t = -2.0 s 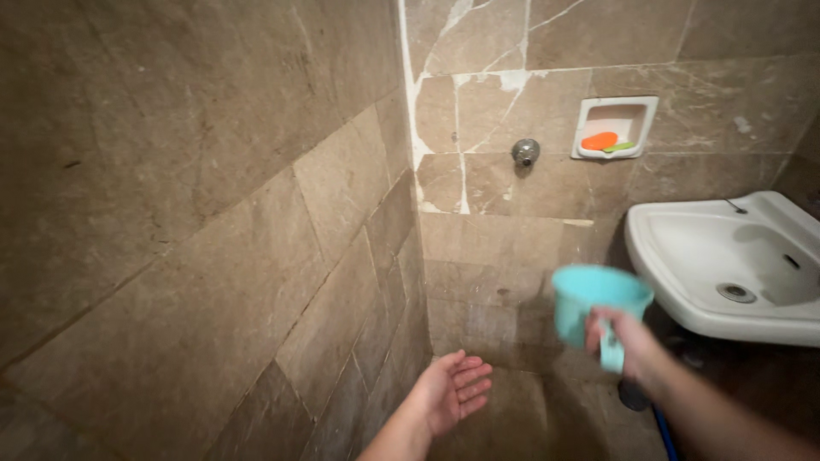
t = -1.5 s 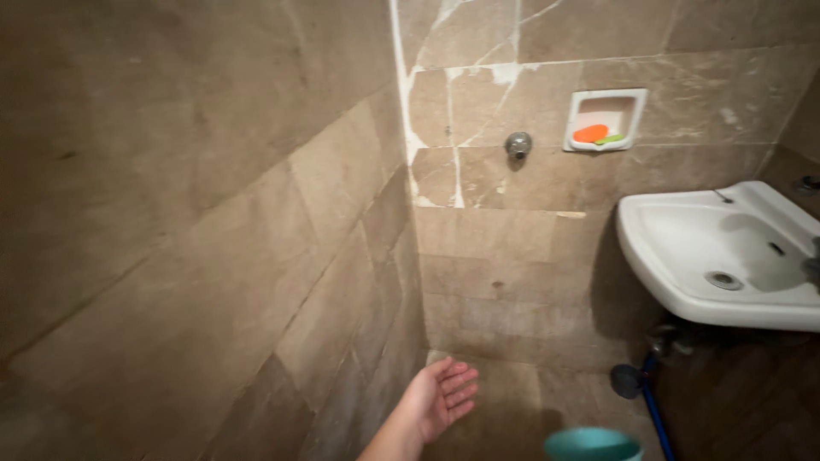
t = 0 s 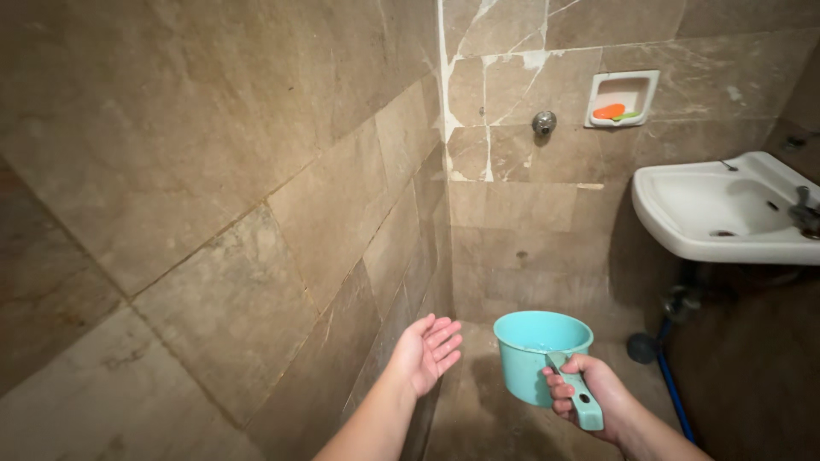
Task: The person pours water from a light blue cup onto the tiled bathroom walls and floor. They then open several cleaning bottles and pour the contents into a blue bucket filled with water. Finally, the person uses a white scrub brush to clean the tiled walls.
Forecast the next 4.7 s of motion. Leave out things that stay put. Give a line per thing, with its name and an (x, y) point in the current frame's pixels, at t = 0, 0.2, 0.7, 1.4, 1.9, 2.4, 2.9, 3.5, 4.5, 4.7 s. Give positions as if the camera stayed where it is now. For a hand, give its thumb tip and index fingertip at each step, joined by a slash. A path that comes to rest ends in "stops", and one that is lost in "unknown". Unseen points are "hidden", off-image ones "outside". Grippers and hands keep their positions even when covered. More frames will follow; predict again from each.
light blue plastic dipper cup: (542, 356) (549, 392) (479, 183) (561, 406) (478, 277) (563, 434) outside outside outside outside
left hand: (429, 318)/(448, 320) (422, 331)/(441, 333) (405, 345)/(423, 346) (397, 371)/(416, 369) (396, 385)/(414, 382) (406, 397)/(426, 395) (471, 429)/(487, 433) (536, 385)/(552, 396) (650, 431)/(658, 446) (665, 453)/outside
right hand: (565, 369)/(551, 372) (568, 399)/(552, 406) (494, 170)/(487, 178) (570, 391)/(563, 404) (498, 284)/(492, 297) (578, 429)/(573, 446) outside outside outside outside

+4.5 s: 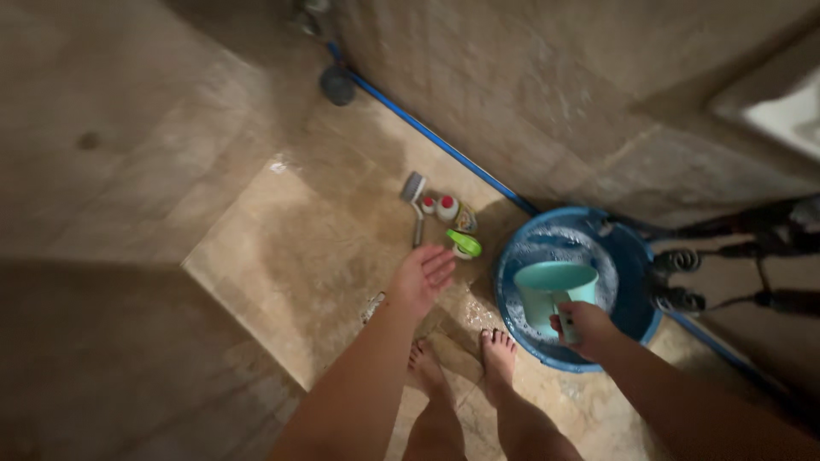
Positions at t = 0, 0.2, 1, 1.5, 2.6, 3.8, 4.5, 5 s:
light blue plastic dipper cup: (556, 293) (552, 280) (534, 228) stops
spray bottle with green trigger: (464, 245) (464, 245) (464, 245) (464, 245) (454, 221) (439, 201) stops
white scrub brush with gray handle: (415, 205) (415, 205) (415, 205) (415, 205) (415, 205) (415, 205) (415, 205) (393, 199)
silver and yellow foil packet: (465, 220) (465, 220) (465, 220) (465, 220) (465, 220) hidden (463, 186) (454, 176)
left hand: (428, 247)/(441, 248) (446, 238)/(459, 242) (450, 219)/(449, 204) (445, 201)/(445, 194) (458, 216)/(442, 207) (403, 219)/(398, 219) (401, 236)/(391, 234) (409, 225)/(404, 217)
right hand: (562, 304)/(558, 309) (560, 291)/(558, 295) (458, 233)/(458, 229) (444, 216)/(444, 215) (436, 199)/(439, 208) (452, 177)/(457, 190) (453, 200)/(457, 194) (490, 142)/(489, 144)

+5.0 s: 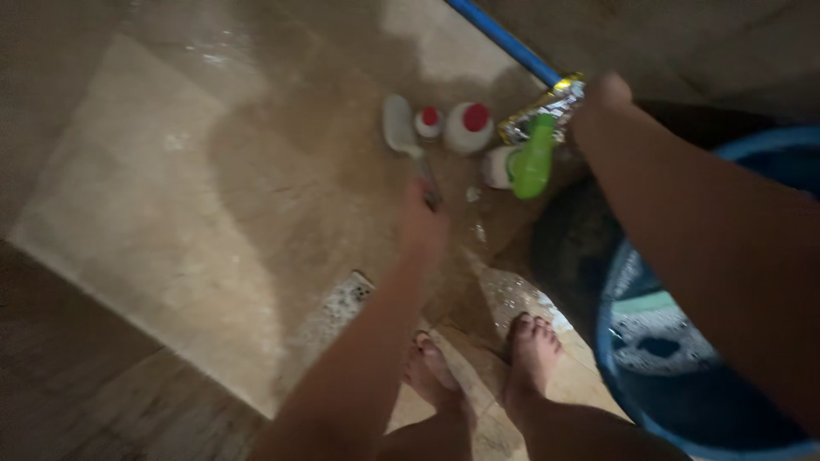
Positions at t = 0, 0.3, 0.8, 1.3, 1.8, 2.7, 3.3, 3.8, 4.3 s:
large white bottle: (469, 127) (469, 127) (469, 127) (469, 127) (469, 127) (469, 127) (497, 142) (487, 180) (701, 403)
white scrub brush with gray handle: (413, 149) (428, 167) (448, 163) (438, 176) (439, 169) (489, 221) stops
silver and yellow foil packet: (543, 110) (563, 94) (589, 67) (520, 107) (522, 84) (607, 230) stops
large red bottle cap: (475, 118) (475, 118) (475, 118) (475, 118) (475, 118) (475, 118) (479, 147) (482, 171) outside
left hand: (439, 202)/(429, 186) (447, 219)/(437, 199) (463, 211)/(457, 193) (449, 218)/(438, 204) (450, 221)/(441, 208) (461, 178)/(443, 156) (479, 142)/(490, 122) (471, 184)/(473, 143) (597, 321)/(624, 264)
right hand: (631, 41)/(628, 44) (630, 39)/(633, 39) (602, 50)/(616, 38) (542, 114)/(539, 104) (551, 92)/(550, 88) (544, 81)/(527, 110) (551, 70)/(530, 112) (575, 108)/(567, 92) (548, 322)/(601, 221)

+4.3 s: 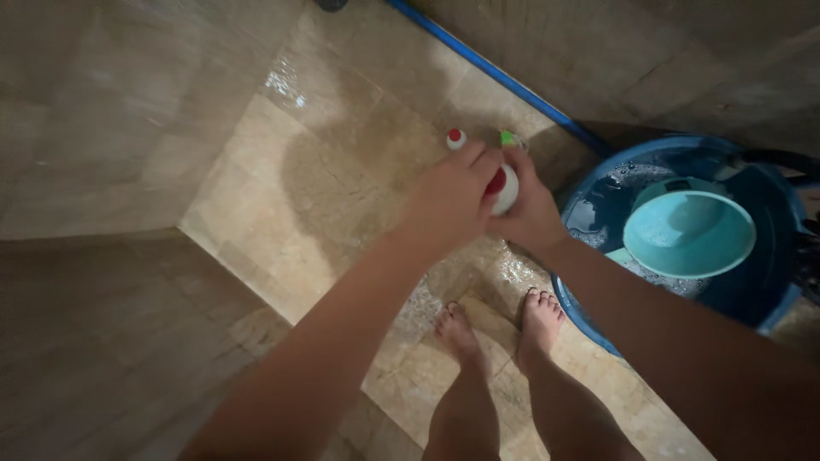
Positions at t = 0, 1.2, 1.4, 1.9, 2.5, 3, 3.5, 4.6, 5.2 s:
large white bottle: (504, 190) (678, 395) (730, 433) outside outside (734, 425) (635, 322) (474, 191) (449, 174)
small white bottle with yellow stripe: (456, 140) (456, 140) (456, 140) (456, 140) (456, 140) (456, 140) (456, 140) (456, 140) (433, 151)
large red bottle cap: (495, 182) (730, 405) outside outside outside outside (694, 312) (476, 170) (444, 165)
small red bottle cap: (455, 134) (455, 134) (455, 134) (455, 134) (455, 134) (455, 134) (455, 134) (455, 134) (432, 145)
left hand: (491, 198)/(498, 160) (624, 339)/(652, 323) (665, 389)/(679, 348) (806, 374)/(780, 351) (771, 364)/(793, 329) (734, 373)/(696, 316) (648, 292)/(606, 250) (471, 181)/(470, 168) (444, 169)/(450, 159)
right hand: (476, 218)/(499, 149) (601, 383)/(642, 332) (638, 412)/(684, 363) (725, 452)/(784, 405) outside/(784, 414) (646, 399)/(708, 357) (580, 335)/(632, 297) (454, 208)/(478, 178) (430, 176)/(453, 164)

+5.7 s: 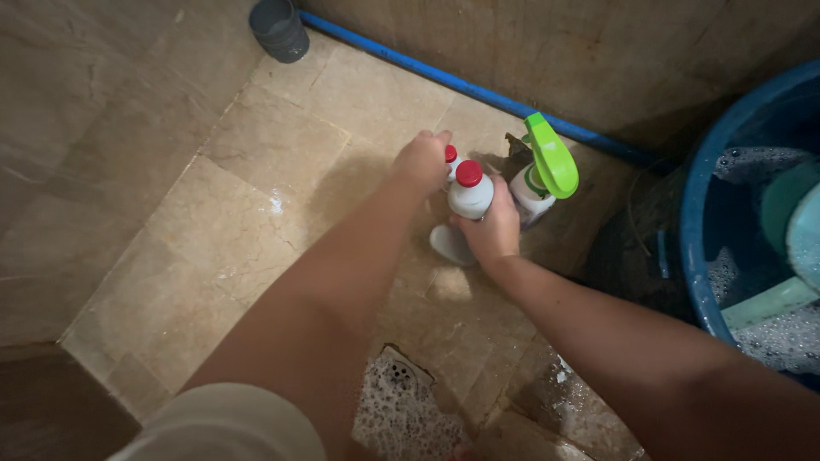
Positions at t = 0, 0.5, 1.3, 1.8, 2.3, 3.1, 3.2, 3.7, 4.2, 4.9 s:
large white bottle: (470, 196) (490, 200) (573, 249) stops
small white bottle with yellow stripe: (452, 164) (450, 174) outside outside outside outside outside outside outside outside
large red bottle cap: (469, 173) (489, 175) (563, 204) stops
small red bottle cap: (450, 152) (445, 160) outside outside outside outside outside outside outside outside
left hand: (448, 169)/(445, 147) (438, 164)/(439, 159) outside outside outside outside outside outside outside outside
right hand: (452, 216)/(484, 177) (478, 219)/(528, 199) outside outside outside outside outside outside outside outside

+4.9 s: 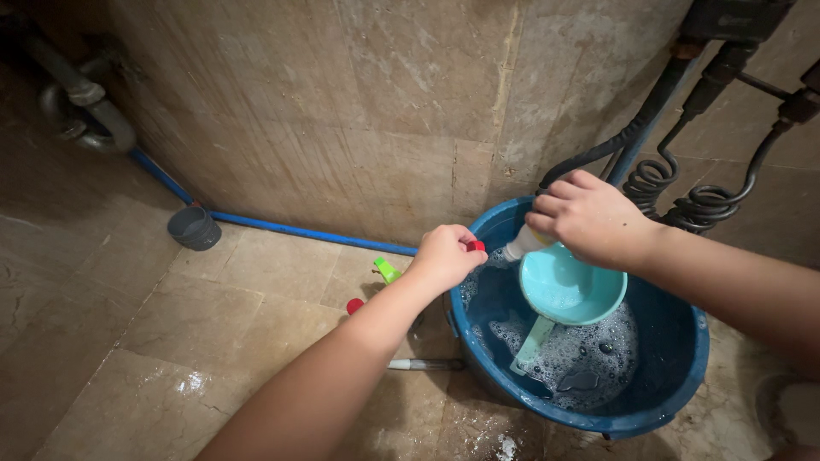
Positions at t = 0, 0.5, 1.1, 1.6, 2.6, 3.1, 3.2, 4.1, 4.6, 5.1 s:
small white bottle with yellow stripe: (532, 238) (528, 243) (522, 236) (511, 239) (494, 241) (493, 250) (488, 249) (348, 265) (333, 321) (336, 322)
small red bottle cap: (475, 246) (478, 245) (473, 234) (466, 230) (451, 222) (454, 228) (450, 229) (309, 242) (324, 309) hidden
left hand: (484, 257)/(474, 247) (482, 258)/(476, 243) (473, 219)/(480, 251) (471, 215)/(464, 217) (459, 212)/(448, 233) (453, 220)/(450, 219) (451, 218)/(445, 233) (323, 245)/(315, 244) (329, 313)/(321, 309) (332, 304)/(321, 300)
right hand: (561, 232)/(530, 218) (568, 244)/(546, 230) (546, 255)/(535, 220) (509, 267)/(516, 230) (493, 267)/(502, 232) (488, 274)/(497, 241) (486, 276)/(495, 241) (452, 244)/(430, 249) (416, 279)/(384, 294) (409, 284)/(387, 301)

